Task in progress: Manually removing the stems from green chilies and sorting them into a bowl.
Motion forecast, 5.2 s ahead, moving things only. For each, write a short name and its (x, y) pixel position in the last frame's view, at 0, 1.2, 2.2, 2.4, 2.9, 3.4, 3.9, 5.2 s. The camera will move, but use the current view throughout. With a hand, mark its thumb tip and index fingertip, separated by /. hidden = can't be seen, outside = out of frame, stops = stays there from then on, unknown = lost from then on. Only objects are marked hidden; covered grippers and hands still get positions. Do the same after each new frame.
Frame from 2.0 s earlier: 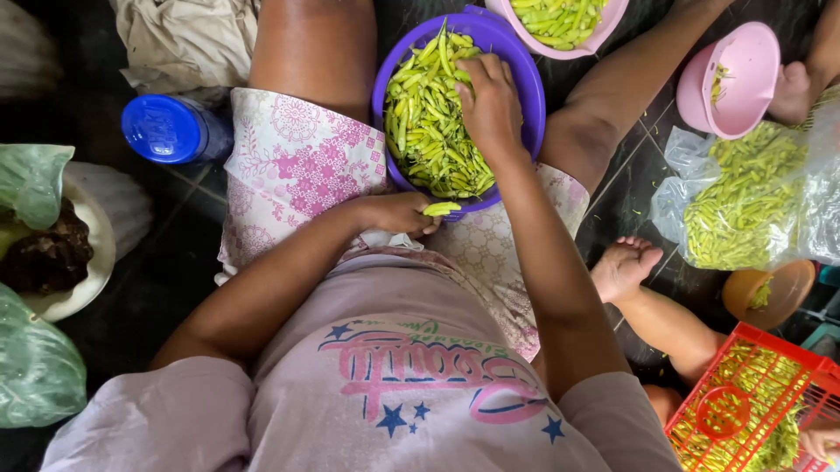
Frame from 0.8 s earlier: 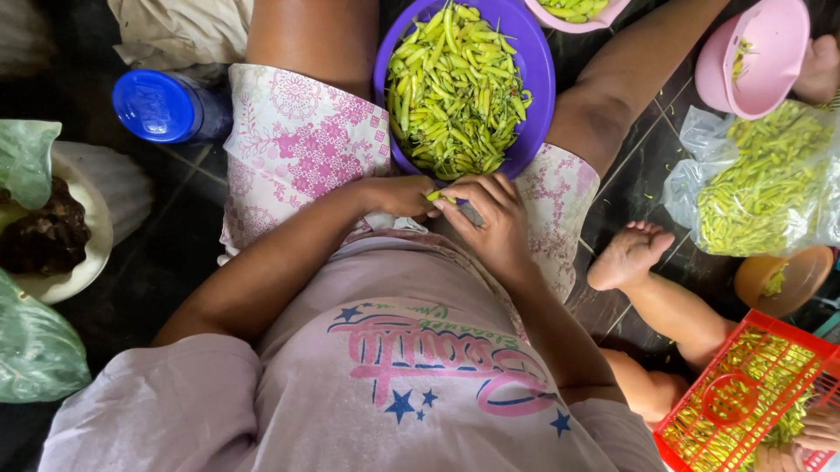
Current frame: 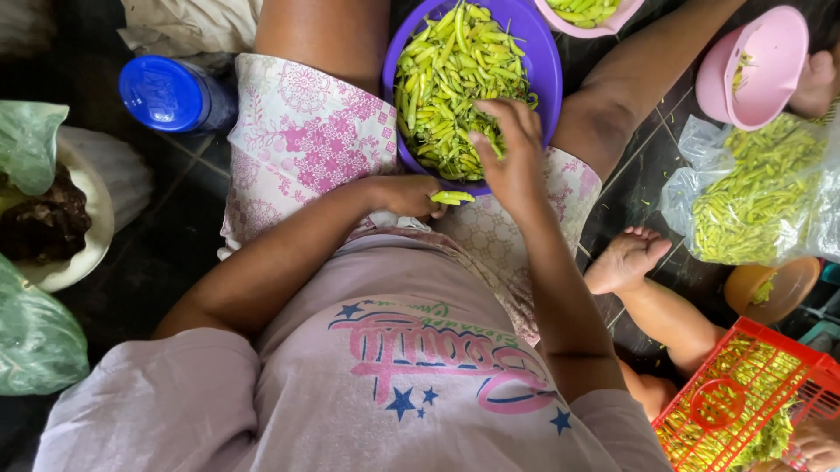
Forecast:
left hand: (434, 208)/(425, 223) (444, 209)/(427, 219) (437, 211)/(428, 220) (440, 211)/(437, 222) (435, 208)/(447, 221) (436, 211)/(437, 217) (435, 211)/(425, 225) (439, 202)/(438, 219)
right hand: (475, 130)/(475, 105) (456, 197)/(446, 194) (437, 190)/(441, 173) (436, 192)/(441, 177) (639, 20)/(636, 9) (443, 199)/(442, 188) (442, 205)/(446, 203) (489, 77)/(489, 59)

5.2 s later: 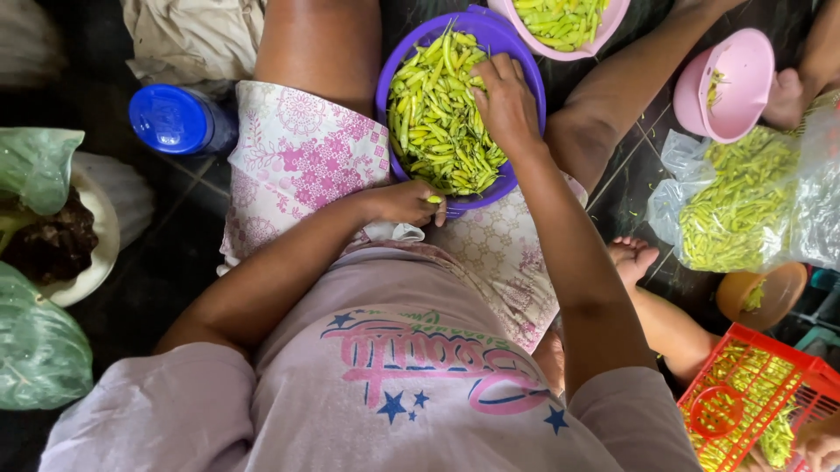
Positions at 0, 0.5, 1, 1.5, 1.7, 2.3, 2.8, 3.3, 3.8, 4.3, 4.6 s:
small bunch of green chilies: (433, 199) (449, 193) (442, 206) (439, 208) (438, 213) (437, 211) (434, 205) hidden hidden hidden hidden
small bunch of green chilies: hidden hidden hidden hidden hidden hidden hidden hidden (451, 133) (434, 211) (431, 217)
left hand: (436, 212)/(435, 228) (439, 209)/(441, 222) (437, 216)/(437, 233) (434, 218)/(429, 237) (431, 223)/(423, 240) (433, 222)/(423, 234) (436, 223)/(424, 237) (426, 224)/(432, 235) (429, 223)/(434, 236) (431, 225)/(428, 238) (437, 235)/(415, 243)
right hand: (478, 91)/(476, 74) (481, 182)/(481, 176) (461, 207)/(460, 202) (454, 207)/(455, 202) (453, 208)/(451, 209) (491, 178)/(496, 159) (431, 204)/(432, 198) (493, 86)/(489, 67) (453, 137)/(448, 118) (439, 209)/(443, 203) (435, 216)/(438, 213)

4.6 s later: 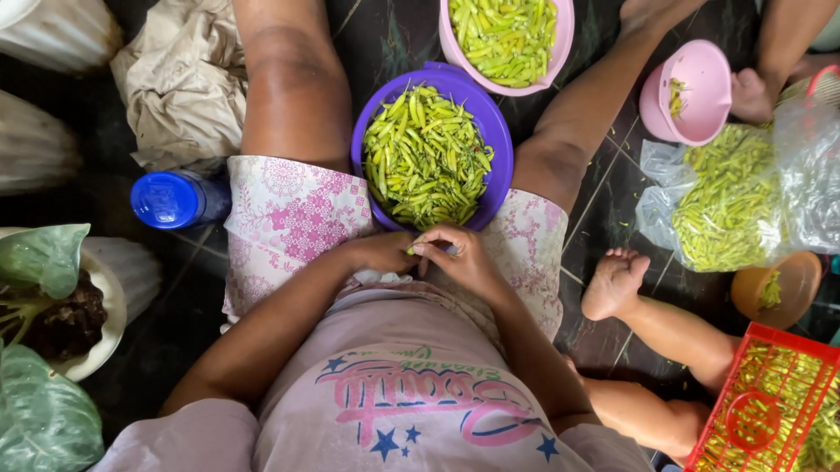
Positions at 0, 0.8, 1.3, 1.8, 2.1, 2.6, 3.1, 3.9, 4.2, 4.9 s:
left hand: (422, 265)/(401, 275) (418, 256)/(408, 272) (418, 253)/(421, 266) (416, 248)/(423, 258) (415, 251)/(413, 266) (410, 257)/(405, 271) (415, 254)/(411, 269) stops
right hand: (414, 247)/(418, 244) (445, 159)/(451, 131) (434, 140)/(438, 133) (438, 231)/(438, 226) (420, 236)/(424, 231) (447, 210)/(444, 213) (452, 156)/(453, 146) (448, 235)/(450, 226) (445, 252)/(438, 244) (426, 249)/(426, 243)

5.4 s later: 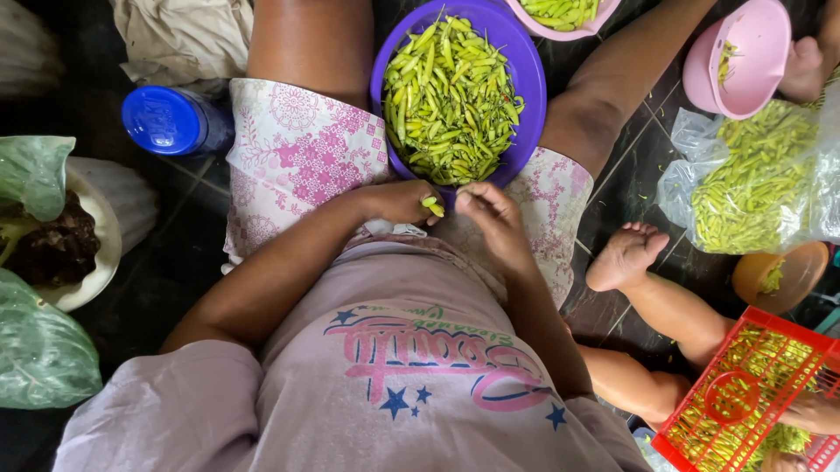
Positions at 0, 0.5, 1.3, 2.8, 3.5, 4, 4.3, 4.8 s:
small bunch of green chilies: (432, 205) (434, 209) (446, 208) (445, 196) (443, 198) (547, 64) hidden hidden
left hand: (428, 213)/(428, 228) (429, 218)/(428, 225) (433, 215)/(434, 231) (437, 211)/(429, 221) (425, 217)/(418, 221) (435, 214)/(447, 227) stops
right hand: (460, 197)/(454, 192) (401, 141)/(413, 136) (474, 212)/(469, 201) (474, 193)/(470, 192) (425, 207)/(428, 187) (543, 79)/(559, 44) (533, 86)/(537, 45) (452, 88)/(478, 54)

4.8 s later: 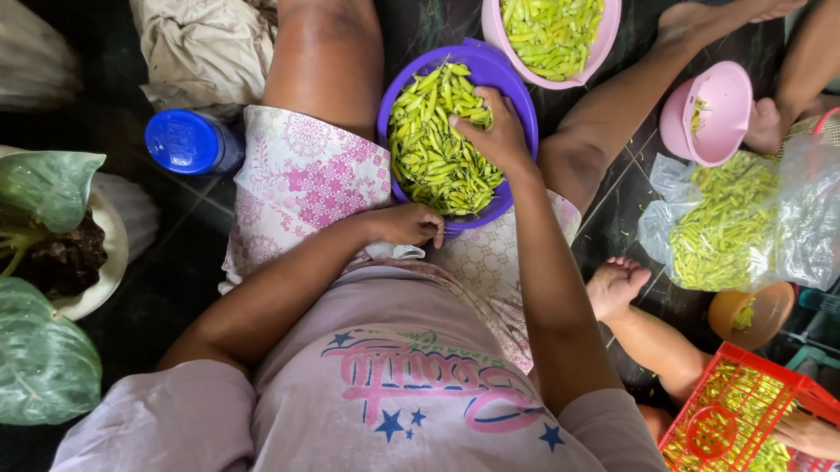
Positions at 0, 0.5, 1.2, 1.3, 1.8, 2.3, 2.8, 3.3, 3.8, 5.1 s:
small bunch of green chilies: hidden (491, 166) (431, 224) (430, 224) (437, 223) (434, 229) (433, 224) (444, 221) (432, 228) (430, 225)
left hand: (432, 233)/(435, 249) (432, 232)/(437, 248) (432, 236)/(428, 247) (431, 235)/(429, 247) (436, 240)/(435, 251) (434, 239)/(417, 253) (436, 232)/(431, 249) (440, 231)/(431, 249) (440, 240)/(422, 251) (435, 244)/(416, 254)
right hand: (450, 120)/(474, 90) (477, 169)/(477, 159) (439, 227)/(432, 215) (437, 228)/(433, 213) (441, 222)/(443, 216) (439, 224)/(439, 225) (445, 164)/(441, 157) (463, 220)/(462, 214) (439, 229)/(437, 225) (439, 225)/(441, 218)

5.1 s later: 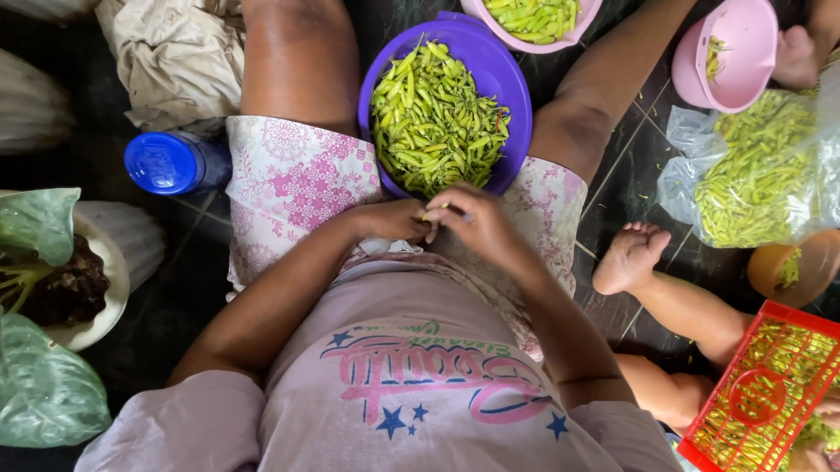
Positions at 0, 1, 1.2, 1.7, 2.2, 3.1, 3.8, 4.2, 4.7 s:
left hand: (432, 233)/(414, 245) (424, 232)/(429, 245) (425, 226)/(428, 239) (422, 234)/(412, 244) (427, 231)/(412, 244) (425, 227)/(428, 243) (426, 224)/(434, 234) (420, 235)/(413, 250) (424, 229)/(419, 242)
right hand: (429, 214)/(430, 207) (447, 231)/(438, 223) (434, 222)/(432, 213) (430, 225)/(432, 224) (471, 178)/(460, 164) (407, 110)/(423, 101) (459, 217)/(451, 213) (452, 229)/(454, 232) (401, 113)/(388, 97)

